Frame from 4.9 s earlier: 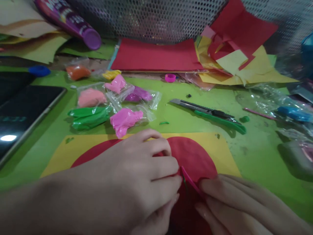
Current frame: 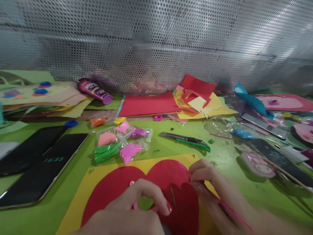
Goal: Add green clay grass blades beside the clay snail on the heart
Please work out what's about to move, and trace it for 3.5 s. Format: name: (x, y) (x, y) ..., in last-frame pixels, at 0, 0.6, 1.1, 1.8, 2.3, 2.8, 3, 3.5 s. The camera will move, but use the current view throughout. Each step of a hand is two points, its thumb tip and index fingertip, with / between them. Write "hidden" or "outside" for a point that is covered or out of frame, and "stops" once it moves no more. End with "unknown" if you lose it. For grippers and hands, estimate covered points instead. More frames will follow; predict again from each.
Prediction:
pink plastic sculpting tool: (214, 197) (212, 197) (210, 199) (208, 198) (201, 201) (197, 198) stops
right hand: (197, 184)/(193, 191) (196, 188)/(189, 192) (196, 190)/(185, 189) (194, 188)/(185, 189) (186, 192)/(189, 206) (181, 190)/(185, 208) (180, 191)/(185, 206) (177, 202)/(184, 205)

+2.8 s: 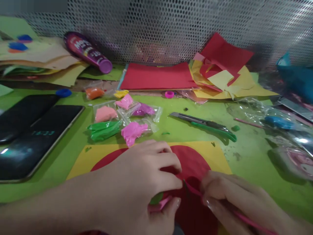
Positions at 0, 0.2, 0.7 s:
right hand: (207, 194)/(213, 221) (204, 194)/(211, 214) (203, 213)/(207, 211)

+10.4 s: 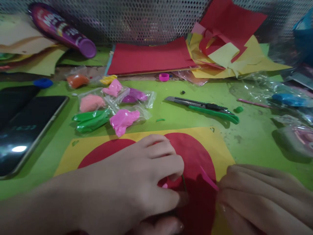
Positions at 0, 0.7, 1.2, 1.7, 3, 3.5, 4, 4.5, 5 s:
pink plastic sculpting tool: (213, 184) (232, 201) (231, 200) (233, 201) (240, 183) (238, 185) (235, 188) (237, 191) (244, 159)
thin green clay strip: hidden hidden hidden hidden (154, 123) (152, 128) (154, 133) hidden hidden
left hand: (177, 221)/(163, 213) (174, 175)/(175, 178) (173, 171)/(174, 174) (172, 170)/(173, 175) (159, 121)/(161, 118) (161, 124)/(165, 121) (161, 126)/(167, 124) (162, 126)/(168, 120) (158, 128)/(165, 119)
right hand: (234, 198)/(218, 208) (200, 178)/(198, 195) (200, 178)/(198, 194) (203, 178)/(203, 196) (205, 167)/(200, 173) (199, 166)/(195, 168) (202, 170)/(196, 177) (202, 172)/(194, 178) (205, 156)/(198, 155)

